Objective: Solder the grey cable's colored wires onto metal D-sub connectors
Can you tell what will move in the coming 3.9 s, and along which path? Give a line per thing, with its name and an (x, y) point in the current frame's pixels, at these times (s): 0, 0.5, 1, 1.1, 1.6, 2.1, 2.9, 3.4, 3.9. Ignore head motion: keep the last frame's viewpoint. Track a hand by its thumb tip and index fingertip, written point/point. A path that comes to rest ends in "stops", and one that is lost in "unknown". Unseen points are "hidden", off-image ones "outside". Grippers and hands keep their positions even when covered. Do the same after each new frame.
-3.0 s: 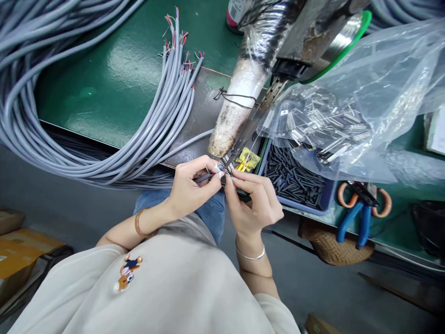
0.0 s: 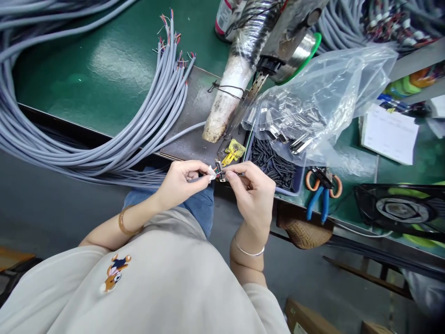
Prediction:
grey cable with colored wires: (197, 178) (197, 181) (196, 183) (196, 183) (193, 173) (194, 164) (198, 154) (197, 157) (198, 153)
metal D-sub connector: (220, 171) (219, 166) (221, 171) (221, 171) (214, 163) (213, 156) (219, 149) (216, 151) (220, 150)
thin silver solder wire: (248, 145) (246, 146) (247, 150) (247, 150) (248, 147) (240, 143) (242, 132) (256, 150) (246, 134)
left hand: (214, 178)/(215, 179) (213, 183)/(211, 174) (216, 189)/(213, 173) (216, 186)/(214, 177) (212, 178)/(204, 178) (215, 166)/(201, 166) (217, 157)/(206, 156) (216, 160)/(202, 160) (219, 156)/(204, 155)
right hand: (227, 170)/(221, 175) (216, 174)/(216, 180) (223, 177)/(222, 167) (224, 176)/(221, 167) (241, 172)/(233, 165) (219, 169)/(220, 172) (221, 160)/(221, 161) (266, 173)/(273, 165) (221, 163)/(224, 165)

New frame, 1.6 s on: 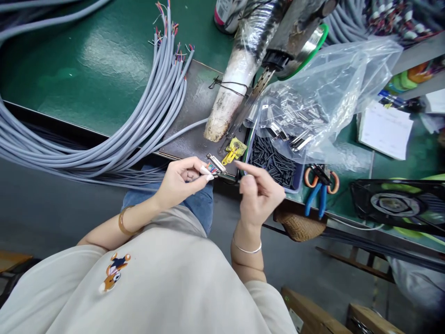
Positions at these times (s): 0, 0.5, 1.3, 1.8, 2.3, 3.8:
grey cable with colored wires: (195, 173) (196, 164) (199, 154) (198, 157) (199, 153) (199, 157)
metal D-sub connector: (216, 163) (215, 155) (221, 149) (218, 150) (222, 150) (220, 153)
thin silver solder wire: (252, 147) (242, 142) (245, 131) (261, 150) (249, 132) (246, 135)
left hand: (215, 178)/(206, 178) (217, 166)/(203, 166) (220, 156)/(208, 156) (218, 160)/(204, 160) (221, 156)/(206, 155) (222, 161)/(205, 160)
right hand: (245, 173)/(236, 165) (221, 169)/(222, 172) (223, 159)/(223, 161) (270, 174)/(278, 166) (223, 163)/(226, 165) (221, 164)/(222, 169)

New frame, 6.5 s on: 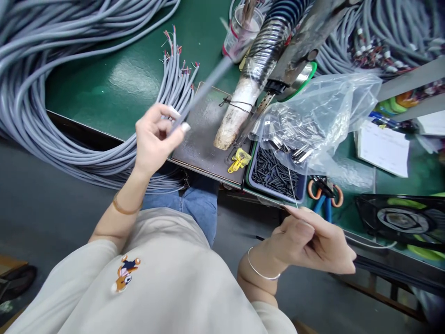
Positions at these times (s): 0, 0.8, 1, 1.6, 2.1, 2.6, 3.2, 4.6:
thin silver solder wire: (292, 186) (254, 158) (253, 158) (252, 157) (250, 156) (250, 167) (252, 161) (248, 155)
left hand: (190, 129)/(182, 125) (225, 184)/(222, 180) (224, 186)/(222, 182) (229, 185)/(221, 182) (224, 184)/(222, 182) (227, 179)/(221, 185) (226, 185)/(225, 185) (228, 183)/(220, 181)
right hand: (298, 221)/(285, 204) (229, 178)/(227, 178) (230, 178)/(227, 179) (229, 177)/(226, 179) (230, 178)/(228, 180) (242, 183)/(237, 184) (230, 180)/(228, 180) (226, 179)/(227, 183)

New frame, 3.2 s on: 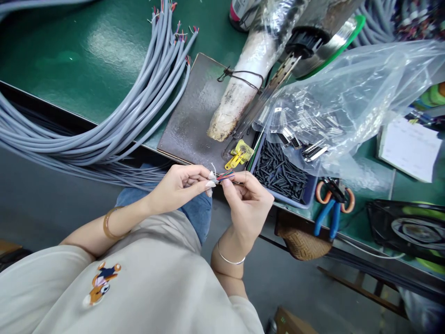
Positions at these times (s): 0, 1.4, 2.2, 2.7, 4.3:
thin silver solder wire: (252, 156) (248, 149) (248, 148) (246, 149) (281, 177)
left hand: (217, 185)/(216, 185) (219, 184)/(211, 179) (218, 185)/(211, 179) (221, 189)/(211, 181) (213, 187)/(201, 186)
right hand: (224, 178)/(221, 179) (218, 177)/(219, 182) (220, 176)/(218, 182) (221, 176)/(219, 182) (224, 199)/(231, 197)

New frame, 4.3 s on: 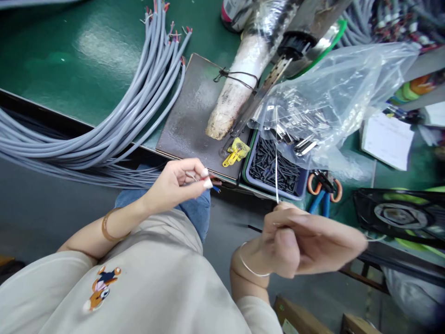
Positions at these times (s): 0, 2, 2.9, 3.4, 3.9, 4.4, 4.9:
grey cable with colored wires: (197, 180) (185, 175) (200, 169) (198, 159) (199, 153) stops
metal D-sub connector: hidden hidden (229, 166) (226, 159) stops
thin silver solder wire: (277, 172) hidden (256, 149) (253, 144) hidden hidden hidden
left hand: (214, 184)/(203, 184) (203, 168)/(190, 169) (226, 176)/(209, 174) (223, 161)/(209, 164) (226, 157)/(209, 163) (225, 159)/(209, 163) (224, 157)/(210, 159)
right hand: (224, 196)/(230, 193) (292, 147)/(288, 150) (238, 179)/(239, 180) (228, 171)/(230, 174) (228, 168)/(232, 170) (227, 170)/(231, 174) (227, 167)/(230, 170)

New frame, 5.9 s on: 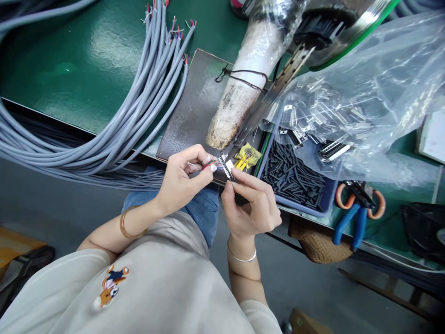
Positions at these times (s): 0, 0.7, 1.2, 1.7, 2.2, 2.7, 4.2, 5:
grey cable with colored wires: (196, 166) (196, 167) (197, 166) (196, 174) (197, 169) (196, 171) (194, 186) (198, 191)
metal D-sub connector: (227, 169) (225, 166) (228, 164) (225, 167) (225, 162) (225, 164) (218, 197) (216, 186)
left hand: (224, 167)/(207, 171) (221, 170)/(204, 171) (221, 169)/(206, 170) (216, 171)/(207, 175) (217, 167)/(208, 172) (220, 169)/(207, 171) (213, 198)/(207, 189) (222, 197)/(209, 189)
right hand: (225, 181)/(227, 185) (228, 178)/(230, 183) (226, 176)/(229, 179) (225, 177)/(229, 184) (224, 171)/(230, 176) (224, 176)/(229, 183) unknown

